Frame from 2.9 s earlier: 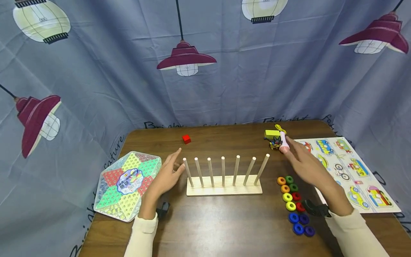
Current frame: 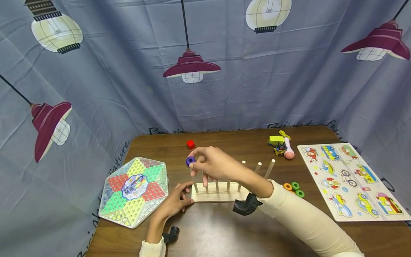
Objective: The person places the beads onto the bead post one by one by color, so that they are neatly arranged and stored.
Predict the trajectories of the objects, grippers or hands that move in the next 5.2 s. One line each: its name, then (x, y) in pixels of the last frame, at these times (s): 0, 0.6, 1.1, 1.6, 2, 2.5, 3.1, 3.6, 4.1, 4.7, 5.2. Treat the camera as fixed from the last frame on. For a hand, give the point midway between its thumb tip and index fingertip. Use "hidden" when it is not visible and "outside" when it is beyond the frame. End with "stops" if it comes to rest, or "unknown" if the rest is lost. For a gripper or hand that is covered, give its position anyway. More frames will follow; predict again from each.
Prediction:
purple ring bead: (190, 161) (197, 190) stops
purple ring bead: (311, 224) (311, 224) (311, 224) (311, 224) (311, 224) (310, 224) (312, 223) (313, 178) (264, 145) (199, 158) (191, 162)
right hand: (193, 164) (198, 152) (304, 153) (321, 216) (318, 225) (314, 224) (317, 220) (318, 178) (268, 145) (201, 159) (193, 163)

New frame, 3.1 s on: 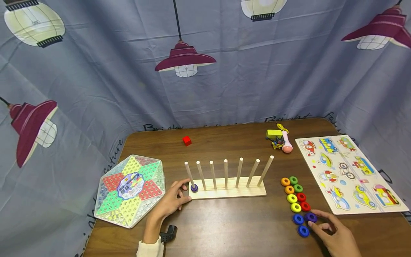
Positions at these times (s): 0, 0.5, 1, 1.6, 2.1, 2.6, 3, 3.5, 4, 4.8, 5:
purple ring bead: (311, 218) (312, 174) (262, 141) (196, 156) (188, 159) (194, 185) stops
right hand: (315, 215) (318, 174) (267, 142) (197, 158) (189, 162) (189, 159) (200, 154) (294, 145) (316, 191) (307, 225) (308, 226)

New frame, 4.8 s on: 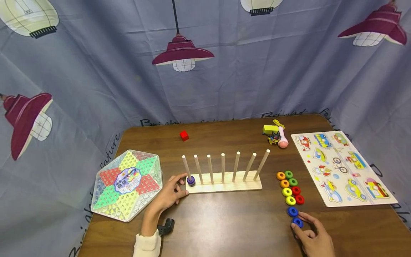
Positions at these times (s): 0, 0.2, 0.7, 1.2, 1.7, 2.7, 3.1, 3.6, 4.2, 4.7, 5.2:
blue ring bead: (298, 223) (299, 222) (307, 218) (304, 172) (263, 140) (198, 153) (196, 155) (202, 182) stops
right hand: (301, 218) (302, 219) (310, 217) (306, 171) (265, 141) (199, 155) (197, 157) (199, 150) (239, 136) (288, 152) (294, 189)

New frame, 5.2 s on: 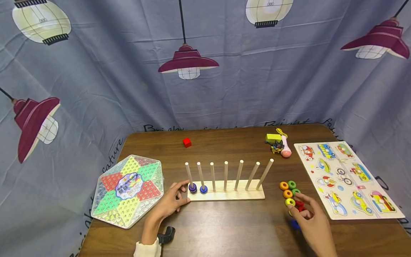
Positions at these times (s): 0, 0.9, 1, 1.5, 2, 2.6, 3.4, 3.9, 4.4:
blue ring bead: (295, 224) (296, 224) (296, 224) (296, 223) (297, 190) (264, 150) (201, 161) (198, 162) (203, 187)
right hand: (298, 199) (300, 224) (300, 224) (299, 222) (299, 188) (264, 151) (201, 162) (199, 163) (203, 158)

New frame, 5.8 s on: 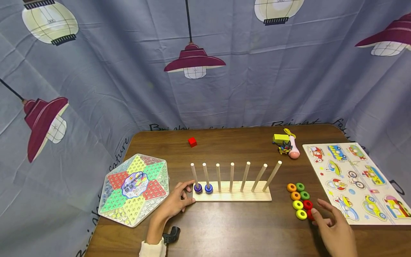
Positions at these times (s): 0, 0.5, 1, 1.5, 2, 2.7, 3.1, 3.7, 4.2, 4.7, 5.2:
red ring bead: (310, 214) (312, 217) (313, 217) (326, 187) (296, 154) (225, 158) (219, 163) (218, 166) (219, 190) stops
right hand: (322, 205) (317, 214) (319, 214) (329, 186) (299, 153) (227, 159) (219, 164) (218, 164) (229, 160) (293, 160) (321, 194)

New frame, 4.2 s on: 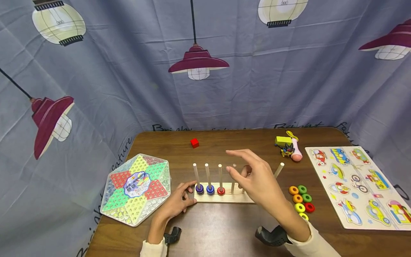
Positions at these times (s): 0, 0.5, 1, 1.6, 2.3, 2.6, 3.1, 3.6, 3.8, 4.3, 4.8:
red ring bead: (310, 208) (310, 208) (310, 208) (309, 207) (310, 207) (315, 200) (318, 168) (269, 147) (251, 149) (223, 161) (219, 164)
right hand: (231, 161) (295, 161) (323, 196) (315, 206) (316, 206) (320, 199) (324, 168) (276, 148) (256, 150) (226, 162) (222, 163)

